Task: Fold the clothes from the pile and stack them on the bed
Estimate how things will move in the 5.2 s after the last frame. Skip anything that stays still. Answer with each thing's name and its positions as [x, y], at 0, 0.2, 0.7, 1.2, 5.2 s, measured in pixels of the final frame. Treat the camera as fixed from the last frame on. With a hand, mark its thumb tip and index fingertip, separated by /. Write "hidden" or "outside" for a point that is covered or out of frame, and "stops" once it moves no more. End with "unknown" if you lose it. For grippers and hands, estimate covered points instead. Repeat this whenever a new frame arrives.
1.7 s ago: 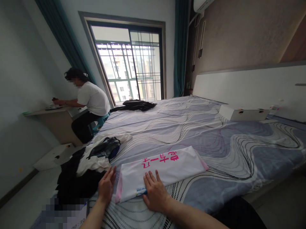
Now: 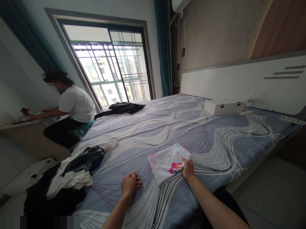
white jersey with pink print: [169, 163] [169, 162] [142, 179] [142, 181] [136, 174]
left hand: [134, 169]/[137, 175] [155, 163]/[156, 169] [123, 181]/[126, 184] [132, 180]/[130, 169] unknown
right hand: [181, 157]/[182, 155] [181, 157]/[181, 154] [158, 174]/[159, 170] [159, 184]/[158, 176] [143, 177]/[143, 167]

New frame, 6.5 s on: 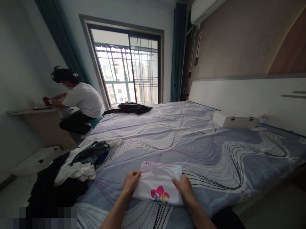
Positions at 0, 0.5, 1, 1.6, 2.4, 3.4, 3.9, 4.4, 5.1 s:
white jersey with pink print: [159, 183] [177, 167] [201, 168] [201, 165] [202, 167] stops
cream T-shirt with dark picture: [87, 156] [87, 156] [87, 156] [87, 156] [87, 156] [91, 152] [89, 156] [128, 171] [134, 168]
left hand: [142, 169]/[141, 175] [165, 147]/[166, 148] [197, 159]/[198, 152] [192, 163]/[193, 154] [172, 192]/[174, 178] [86, 155]/[88, 155] [77, 157]/[79, 158] [144, 181]/[148, 182] [173, 186]/[176, 173]
right hand: [174, 177]/[176, 175] [192, 171]/[192, 170] [212, 177]/[219, 173] [195, 161]/[193, 155] [176, 184]/[175, 173] [127, 186]/[128, 173] [125, 187]/[128, 174] [147, 164]/[143, 168] [196, 156]/[199, 149]

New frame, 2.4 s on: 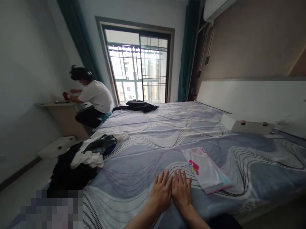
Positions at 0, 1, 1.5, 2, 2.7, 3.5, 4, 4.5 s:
white jersey with pink print: [205, 169] [205, 169] [205, 169] [205, 169] [205, 169] [212, 166] [215, 167] [215, 167]
cream T-shirt with dark picture: [98, 146] [101, 144] [99, 147] [132, 164] [137, 162] stops
left hand: [171, 189]/[174, 176] [96, 146]/[97, 146] [88, 147]/[89, 148] [145, 175]/[149, 176] [172, 184]/[176, 171] [213, 186]/[212, 172] [214, 192]/[217, 177] [176, 211]/[182, 205]
right hand: [175, 182]/[175, 171] [129, 178]/[131, 167] [128, 178]/[131, 167] [149, 160]/[145, 163] [198, 157]/[202, 151] [206, 155]/[208, 149] [183, 150]/[186, 144] [161, 160]/[163, 155]

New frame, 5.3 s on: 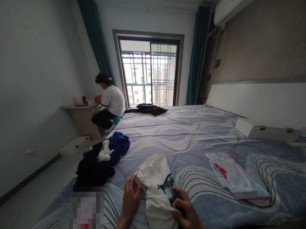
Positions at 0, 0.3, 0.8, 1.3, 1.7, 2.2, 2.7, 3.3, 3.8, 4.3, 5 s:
cream T-shirt with dark picture: [157, 188] [157, 197] [154, 197] [158, 197] [158, 187] [158, 194] [155, 200] [158, 184] [169, 182] [177, 189] [189, 189]
left hand: [140, 182]/[138, 175] [147, 187]/[146, 186] [147, 193]/[148, 183] [129, 182]/[136, 175] [121, 165]/[125, 164] [111, 195]/[117, 186] [117, 190]/[122, 187] [126, 166]/[125, 154] [126, 177]/[127, 173] [145, 177]/[138, 172] [155, 203]/[152, 198]
right hand: [170, 213]/[171, 212] [162, 186]/[158, 182] [163, 192]/[154, 188] [188, 185]/[193, 186] [185, 165]/[190, 164] [206, 176]/[196, 170] [195, 186]/[185, 177] [177, 152]/[176, 153] [208, 150]/[207, 153] [176, 181]/[175, 169] [150, 179]/[148, 177]

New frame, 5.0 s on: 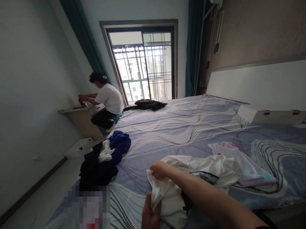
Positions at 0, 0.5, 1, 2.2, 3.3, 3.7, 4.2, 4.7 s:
cream T-shirt with dark picture: [194, 181] [176, 179] [169, 193] [169, 188] [175, 166] [170, 179] [174, 174] [175, 172]
left hand: [159, 199]/[157, 193] [142, 190]/[143, 189] [124, 185]/[128, 181] [126, 181]/[126, 182] [158, 169]/[157, 170] [135, 211]/[133, 209] [140, 200]/[141, 201] [144, 195]/[145, 198]
right hand: [153, 175]/[151, 172] [194, 142]/[190, 141] [198, 161]/[197, 162] [203, 170]/[205, 173] [188, 173]/[186, 163] [188, 173]/[187, 163] [189, 174]/[186, 163] [202, 171]/[201, 161]

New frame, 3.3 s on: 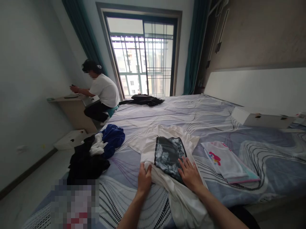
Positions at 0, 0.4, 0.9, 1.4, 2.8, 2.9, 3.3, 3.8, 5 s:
cream T-shirt with dark picture: [167, 162] [161, 175] [166, 170] [167, 169] [167, 161] [168, 161] [160, 154] [157, 156] [158, 159]
left hand: [151, 165]/[150, 166] [125, 204]/[122, 203] [130, 194]/[132, 195] [134, 189]/[136, 192] [150, 129]/[149, 127] [149, 128]/[145, 127] [138, 124]/[136, 125] [134, 125]/[133, 126] [151, 164]/[149, 157]
right hand: [179, 170]/[179, 160] [180, 169]/[179, 160] [180, 171]/[179, 160] [193, 168]/[193, 159] [173, 130]/[173, 126] [176, 127]/[179, 123] [176, 119]/[178, 119] [169, 119]/[170, 118] [172, 160]/[172, 152]

